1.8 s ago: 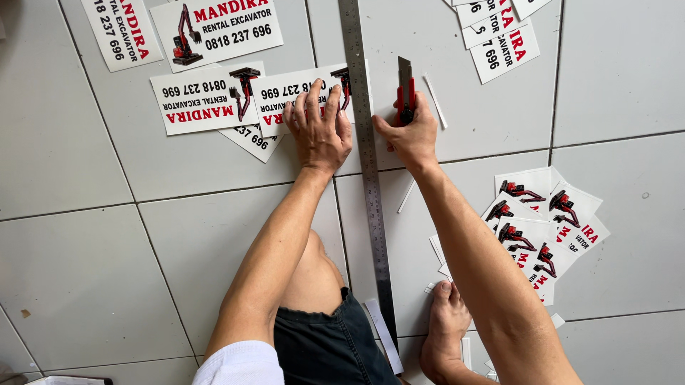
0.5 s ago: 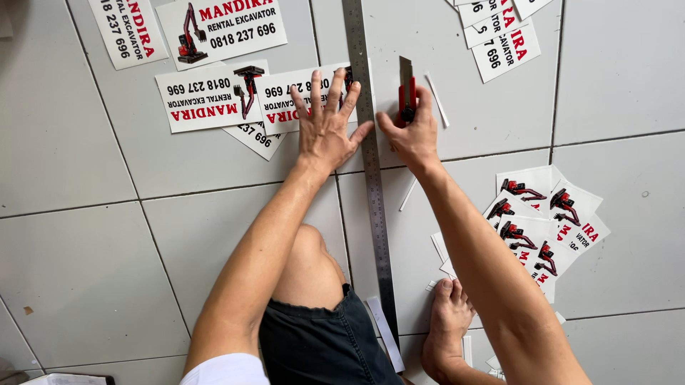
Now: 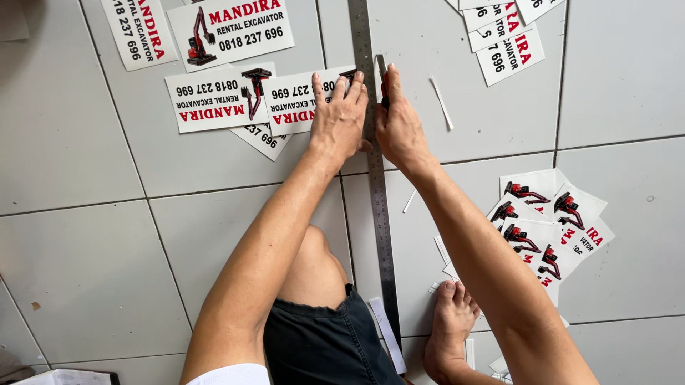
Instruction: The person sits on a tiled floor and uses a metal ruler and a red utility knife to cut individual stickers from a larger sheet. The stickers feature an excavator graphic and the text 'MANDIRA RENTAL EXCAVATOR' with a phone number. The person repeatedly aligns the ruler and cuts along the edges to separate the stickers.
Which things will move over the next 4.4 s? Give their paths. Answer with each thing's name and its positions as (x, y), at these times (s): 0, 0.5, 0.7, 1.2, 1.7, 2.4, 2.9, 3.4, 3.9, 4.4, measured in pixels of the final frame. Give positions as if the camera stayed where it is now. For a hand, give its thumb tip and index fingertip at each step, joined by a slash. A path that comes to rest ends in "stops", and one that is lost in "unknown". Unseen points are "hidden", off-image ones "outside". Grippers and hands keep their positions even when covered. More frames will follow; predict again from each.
red utility knife: (383, 83) (375, 80) (377, 103) (414, 166) (528, 137) (532, 213) (524, 168) (504, 133) (504, 130) (462, 136)
Mandira excavator sticker: (316, 102) (316, 102) (316, 101) (315, 102) (216, 101) (209, 102) stops
Mandira excavator sticker: (523, 247) (523, 247) (523, 247) (523, 247) (523, 247) (518, 263) (472, 219) (301, 112) (312, 94) (319, 106)
left hand: (370, 147)/(366, 82) (364, 138)/(365, 83) (370, 146)/(365, 84) (373, 147)/(365, 88) (281, 98)/(252, 67) (419, 245)/(419, 212) (464, 259)/(445, 189) (287, 85)/(271, 65) (351, 86)/(340, 63) (356, 118)/(359, 95)
right hand: (384, 110)/(394, 65) (369, 118)/(380, 73) (365, 140)/(384, 99) (401, 181)/(420, 149) (510, 170)/(528, 121) (513, 238)/(530, 206) (497, 204)/(515, 196) (465, 155)/(480, 137) (468, 150)/(481, 134) (432, 154)/(445, 142)

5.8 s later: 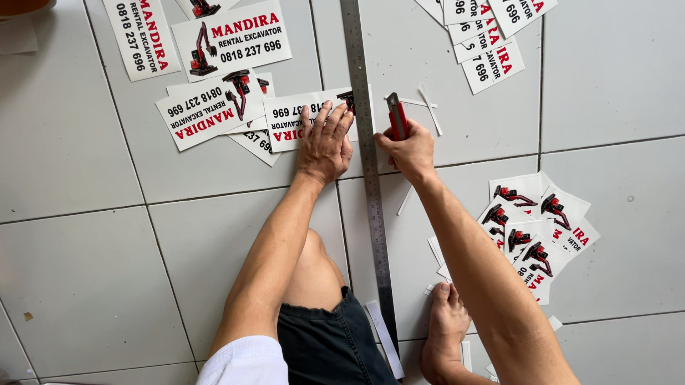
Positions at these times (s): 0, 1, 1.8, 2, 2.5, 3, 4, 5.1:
red utility knife: (397, 119) (399, 118) (399, 119) (399, 118) (404, 123) (376, 105) (388, 192) (518, 215)
Mandira excavator sticker: (315, 120) (315, 119) (315, 120) (315, 119) (315, 118) (315, 121) (315, 119) (198, 97)
left hand: (346, 139)/(352, 113) (349, 136)/(354, 113) (348, 136)/(353, 113) (348, 138)/(362, 113) (369, 147)/(364, 112) (354, 145)/(364, 107) (368, 171)/(361, 106) (422, 205)/(392, 169)
right hand: (376, 135)/(386, 135) (377, 136)/(386, 137) (375, 134)/(384, 136) (374, 134)/(384, 136) (386, 149)/(403, 116) (370, 124)/(377, 89) (387, 211)/(390, 183) (496, 238)/(513, 200)

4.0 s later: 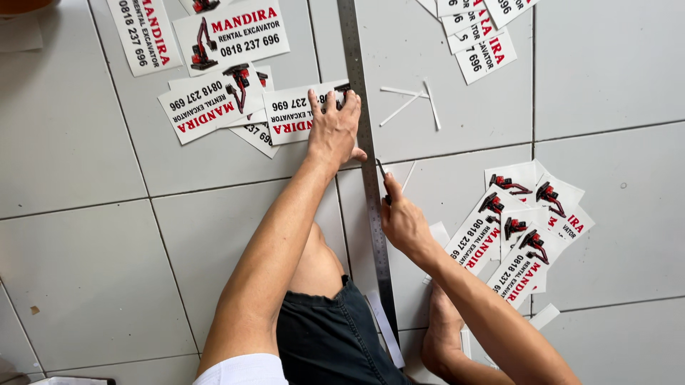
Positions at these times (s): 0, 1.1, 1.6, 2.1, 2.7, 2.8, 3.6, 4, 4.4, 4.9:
red utility knife: (384, 182) (512, 204) (510, 190) (487, 119) (471, 118) (519, 131) (490, 133) (431, 121) (401, 102) (402, 101)
Mandira excavator sticker: (312, 112) (198, 91) stops
Mandira excavator sticker: (476, 233) (476, 233) (469, 238) (404, 162) (304, 109) (310, 108) (312, 90) (320, 103) (316, 109) (314, 111)
thin white paper strip: (405, 92) (405, 92) (405, 92) (405, 92) (437, 110) stops
thin white paper strip: (399, 109) (399, 109) (399, 109) (399, 109) (453, 112) (462, 112) (527, 115) stops
left hand: (365, 162)/(357, 99) (416, 191)/(388, 158) (404, 190)/(390, 160) (403, 164)/(393, 141) (304, 101)/(276, 80) (307, 102)/(282, 76) (338, 93)/(327, 71) (339, 119)/(346, 94) (348, 126)/(345, 101) (349, 126)/(344, 102)
right hand: (384, 201)/(387, 173) (491, 227)/(507, 189) (490, 226)/(505, 193) (436, 154)/(472, 111) (443, 112)/(469, 93) (492, 121)/(521, 105) (468, 123)/(477, 115) (401, 126)/(415, 119) (374, 113)/(388, 111) (374, 118)/(388, 113)

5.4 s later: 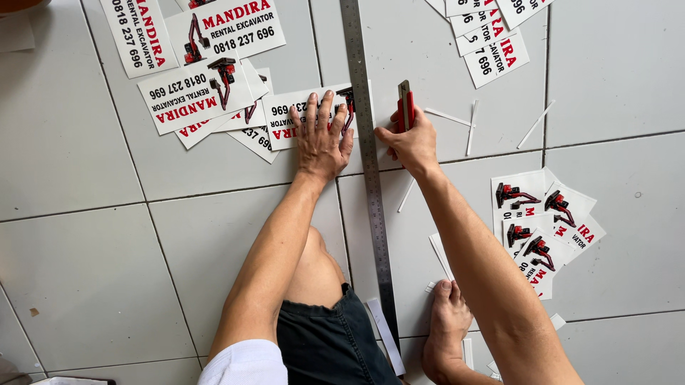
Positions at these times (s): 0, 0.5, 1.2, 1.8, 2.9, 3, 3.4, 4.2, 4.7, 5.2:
red utility knife: (406, 109) (407, 110) (405, 110) (403, 109) (378, 163) (383, 194) (467, 169) (537, 186) (520, 172) (469, 160)
Mandira excavator sticker: (316, 115) (316, 115) (315, 115) (314, 116) (315, 117) (315, 115) (289, 115) (246, 96) stops
Mandira excavator sticker: (517, 198) (517, 198) (517, 198) (517, 198) (517, 198) (517, 198) (517, 198) (517, 222) (468, 211) (297, 130)
left hand: (351, 131)/(346, 106) (351, 131)/(346, 106) (350, 131)/(350, 105) (370, 141)/(363, 108) (365, 172)/(361, 107) (366, 173)/(361, 108) (349, 158)/(332, 105) (419, 236)/(411, 205) (460, 240)/(434, 168) (286, 109)/(268, 83)
right hand: (378, 129)/(391, 120) (378, 130)/(392, 121) (378, 130)/(392, 121) (390, 138)/(408, 103) (378, 192)/(382, 157) (384, 214)/(386, 183) (452, 180)/(454, 162) (500, 204)/(555, 173) (475, 198)/(494, 166) (432, 163)/(453, 144)

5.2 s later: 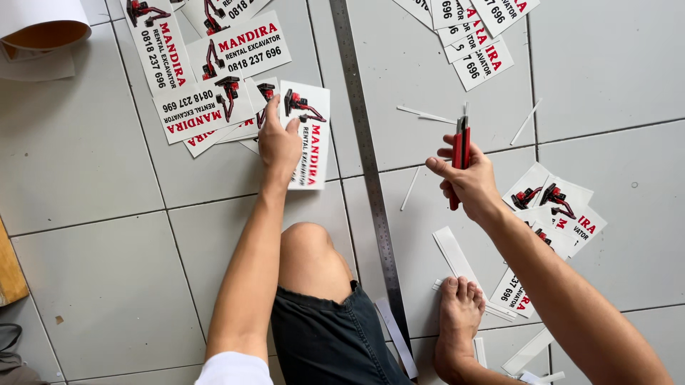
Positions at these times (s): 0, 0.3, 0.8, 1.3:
red utility knife: (460, 154) (462, 151) (448, 155) (416, 130)
Mandira excavator sticker: (303, 136) (302, 118) (309, 103) (329, 120)
left hand: (293, 119)/(276, 97) (332, 106)/(326, 92) (352, 116)/(353, 97) (357, 138)/(351, 110)
right hand: (426, 158)/(445, 141) (428, 157)/(446, 143) (419, 160)/(433, 149) (393, 135)/(403, 130)

